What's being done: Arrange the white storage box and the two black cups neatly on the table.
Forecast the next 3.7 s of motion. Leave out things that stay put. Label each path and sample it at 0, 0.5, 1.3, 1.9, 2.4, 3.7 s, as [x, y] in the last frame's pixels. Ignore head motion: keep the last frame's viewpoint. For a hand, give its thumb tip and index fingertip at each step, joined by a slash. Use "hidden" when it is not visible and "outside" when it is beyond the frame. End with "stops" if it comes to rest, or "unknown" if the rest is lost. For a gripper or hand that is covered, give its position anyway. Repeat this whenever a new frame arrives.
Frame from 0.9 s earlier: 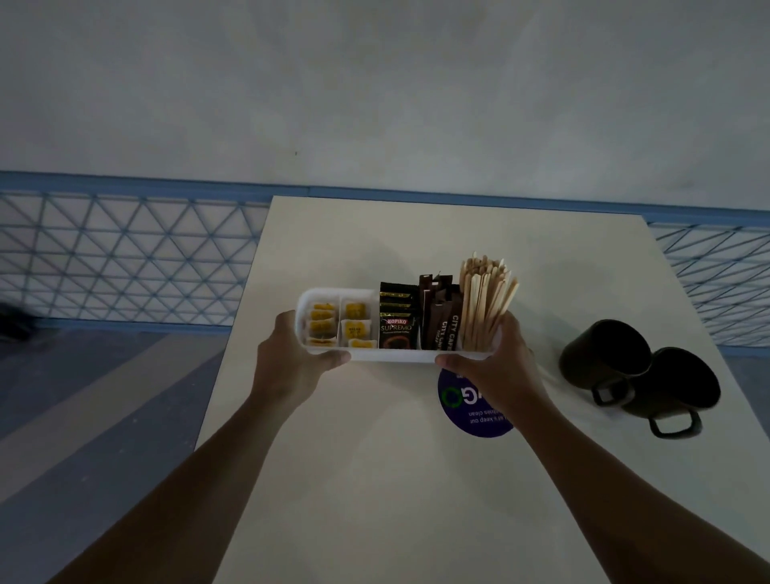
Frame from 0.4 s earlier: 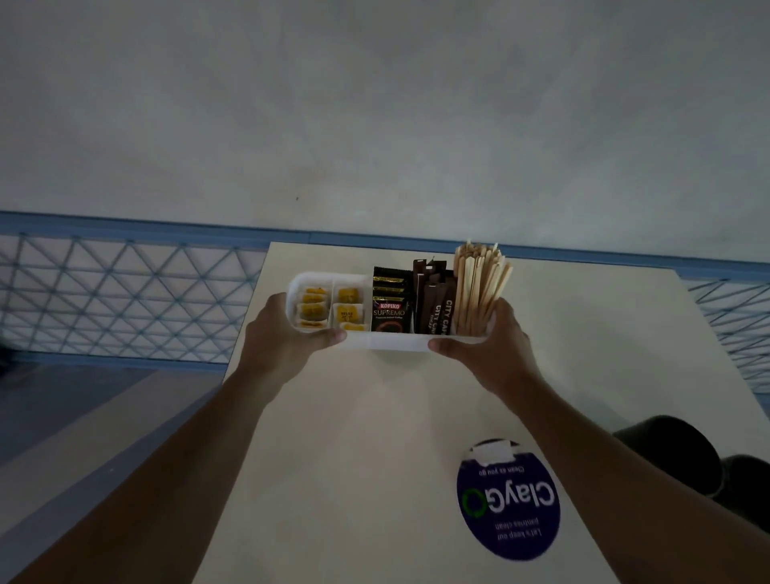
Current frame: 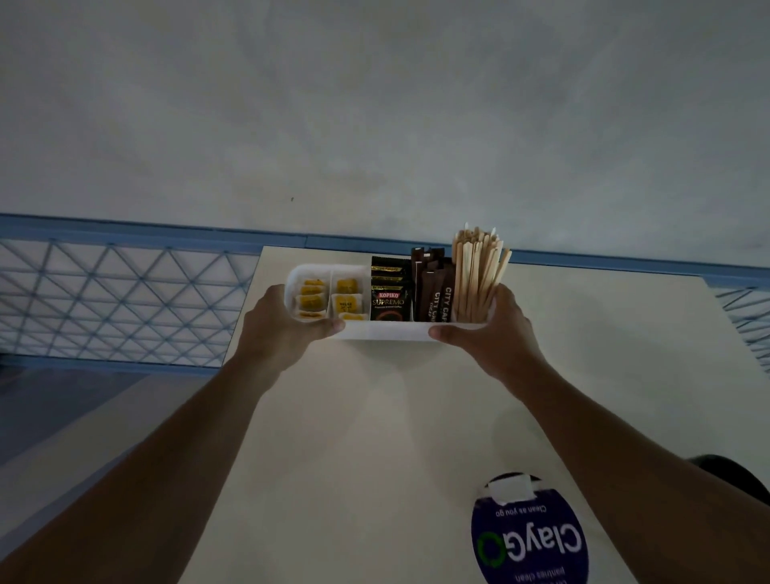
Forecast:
black cup: [728, 474] [728, 474] [728, 474] [728, 474] [713, 504] [540, 309]
black cup: outside outside outside outside outside [614, 316]
left hand: [344, 322]/[317, 304] [343, 325]/[305, 294] [491, 515]/[470, 500] outside outside [571, 332]/[584, 355]
right hand: [431, 327]/[475, 295] [436, 338]/[479, 304] [602, 532]/[593, 510] outside outside [629, 332]/[610, 361]

